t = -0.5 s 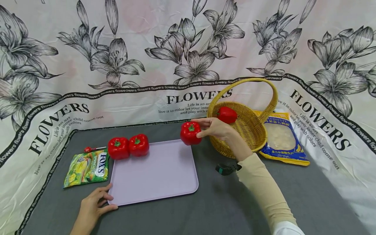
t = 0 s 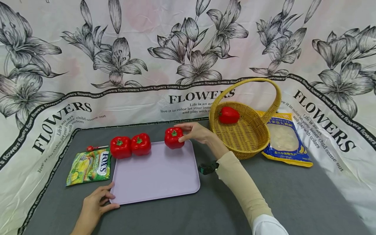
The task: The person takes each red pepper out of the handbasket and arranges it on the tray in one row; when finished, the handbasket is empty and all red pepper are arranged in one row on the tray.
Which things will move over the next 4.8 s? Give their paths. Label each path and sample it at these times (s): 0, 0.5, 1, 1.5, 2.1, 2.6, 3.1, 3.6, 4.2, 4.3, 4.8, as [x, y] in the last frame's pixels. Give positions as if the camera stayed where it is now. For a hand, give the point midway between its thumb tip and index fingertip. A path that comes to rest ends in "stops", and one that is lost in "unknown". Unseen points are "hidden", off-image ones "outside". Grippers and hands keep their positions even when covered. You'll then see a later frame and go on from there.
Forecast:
red bell pepper: [174, 138] [166, 140] [160, 142] stops
red bell pepper: [229, 116] [229, 116] [229, 116] [229, 116] [229, 116] [229, 116] [229, 116] [229, 115] [226, 119] [227, 120] [223, 123]
right hand: [180, 132] [172, 135] [166, 137] [166, 137] [167, 135] [189, 136] [230, 126] [233, 114] [229, 120] [229, 120] [223, 123]

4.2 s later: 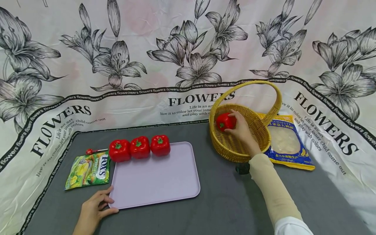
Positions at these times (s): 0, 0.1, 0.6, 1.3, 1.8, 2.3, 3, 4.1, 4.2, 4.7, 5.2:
red bell pepper: [226, 121] [227, 122] [223, 125] [226, 128] [230, 131] [235, 130] [232, 130] [195, 136] [192, 136] [182, 142] [180, 141]
right hand: [229, 123] [229, 122] [224, 125] [228, 125] [232, 125] [240, 128] [239, 127] [203, 132] [199, 133] [190, 138] [187, 137]

